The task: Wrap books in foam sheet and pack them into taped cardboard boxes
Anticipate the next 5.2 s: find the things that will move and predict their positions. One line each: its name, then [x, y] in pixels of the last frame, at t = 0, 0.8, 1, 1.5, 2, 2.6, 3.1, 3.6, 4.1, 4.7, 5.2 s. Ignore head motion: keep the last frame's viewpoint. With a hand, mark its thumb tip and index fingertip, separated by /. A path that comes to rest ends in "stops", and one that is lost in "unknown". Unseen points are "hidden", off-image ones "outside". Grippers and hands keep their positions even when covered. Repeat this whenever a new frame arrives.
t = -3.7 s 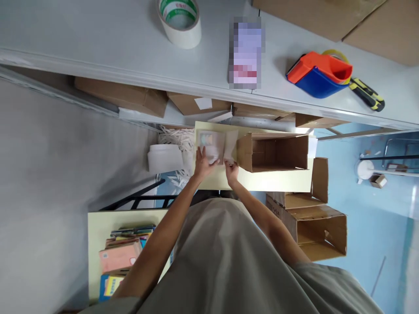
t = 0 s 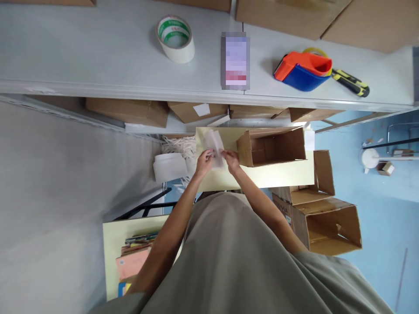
white foam sheet: [214, 148] [388, 155] [375, 149] [306, 151] [282, 156] [275, 157] [307, 153] [307, 153] [307, 153] [307, 153] hidden
small brown cardboard box: [273, 147] [273, 147] [273, 147] [273, 147] [271, 144] [270, 145] [270, 144] [266, 148] [265, 153] stops
left hand: [213, 155]/[215, 151] [285, 149]/[289, 141] [291, 143]/[295, 134] [267, 147]/[269, 142] [251, 152]/[249, 145] [246, 153]/[247, 146] [249, 154]/[247, 151] [247, 158]/[247, 155] [250, 159]/[247, 153] [259, 168]/[250, 155] [243, 154]/[239, 142]

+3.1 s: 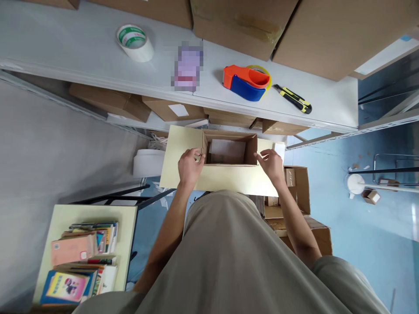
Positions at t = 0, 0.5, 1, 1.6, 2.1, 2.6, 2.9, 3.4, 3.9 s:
small brown cardboard box: [229, 149] [226, 153] [224, 157] [224, 160] [224, 160] [224, 161] [224, 160] [228, 158] [228, 158]
orange and blue tape dispenser: [247, 82] [247, 82] [247, 82] [247, 82] [247, 82] [247, 82] [247, 82] [244, 81] [235, 123]
left hand: [203, 155]/[202, 152] [200, 158]/[201, 156] [203, 160]/[203, 154] [214, 170]/[210, 157] [196, 154]/[195, 142] [204, 158]/[206, 158] [204, 157]/[208, 155] [228, 109]/[244, 96] [217, 148]/[219, 139]
right hand: [256, 151]/[259, 154] [254, 159]/[253, 162] [246, 161]/[243, 157] [239, 167]/[241, 157] [247, 160]/[252, 143] [249, 161]/[247, 159] [248, 158]/[246, 156] [245, 93]/[248, 80] [228, 133]/[233, 131]

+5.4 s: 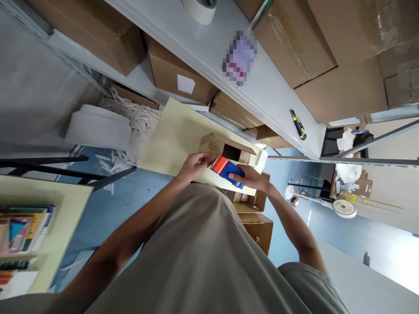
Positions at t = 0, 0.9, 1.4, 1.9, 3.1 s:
orange and blue tape dispenser: [228, 171] [239, 157] [234, 157] [224, 158] [253, 161]
left hand: [217, 160]/[214, 162] [201, 143]/[198, 148] [205, 147]/[202, 146] [217, 167]/[218, 141] [214, 161]/[216, 152]
right hand: [227, 175]/[234, 177] [232, 157]/[252, 163] [227, 158]/[244, 162] [218, 160]/[235, 162] [249, 166]/[261, 167]

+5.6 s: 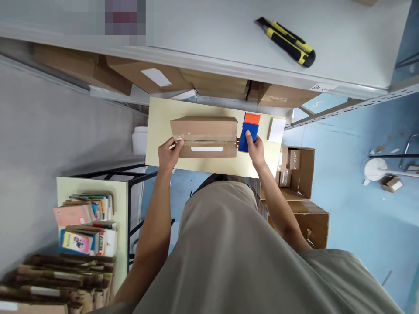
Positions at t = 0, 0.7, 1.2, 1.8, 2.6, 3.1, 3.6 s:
small brown cardboard box: [206, 138] [170, 129] [170, 129] [170, 129] [170, 129] [170, 126] [171, 126]
orange and blue tape dispenser: [249, 132] [215, 153] [221, 171] [217, 170] [232, 150] [232, 151] [232, 154]
left hand: [184, 141]/[182, 144] [181, 158]/[177, 155] [199, 179]/[200, 171] [200, 170]/[201, 172] [188, 152]/[189, 152] [187, 149]/[179, 146] [189, 138]/[182, 138]
right hand: [244, 130]/[244, 141] [210, 157]/[216, 154] [217, 179]/[224, 170] [214, 179]/[220, 168] [229, 157]/[236, 146] [227, 158]/[234, 148] [228, 162]/[232, 153]

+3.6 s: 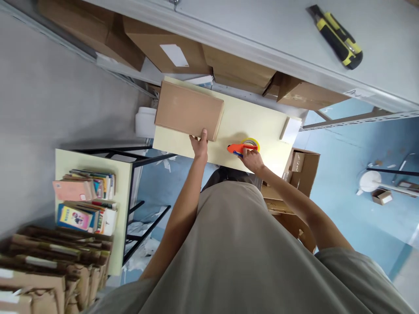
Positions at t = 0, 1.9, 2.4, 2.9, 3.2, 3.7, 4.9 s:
small brown cardboard box: [189, 111] hidden [204, 120] [199, 116] [200, 118] [201, 119] [195, 123]
orange and blue tape dispenser: [243, 148] [217, 151] [249, 136] [221, 150] [247, 145] [245, 130] outside
right hand: [238, 156]/[243, 148] [213, 161]/[209, 155] [245, 143]/[248, 135] [215, 159]/[209, 159] [244, 154]/[245, 147] [239, 134]/[237, 134] [258, 15]/outside

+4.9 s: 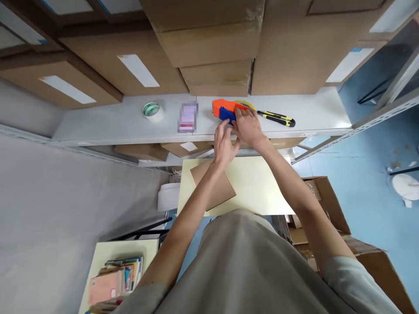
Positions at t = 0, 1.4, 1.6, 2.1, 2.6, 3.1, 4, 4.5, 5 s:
small brown cardboard box: [213, 184] [217, 178] [215, 180] [243, 176] [249, 180] [250, 182] [250, 172] stops
left hand: [238, 136]/[237, 126] [226, 173]/[217, 167] [224, 159]/[215, 155] [222, 170]/[220, 172] [236, 181]/[234, 181] [237, 181]/[234, 181] [224, 182]/[218, 170] [257, 171]/[256, 163] [275, 174]/[276, 165]

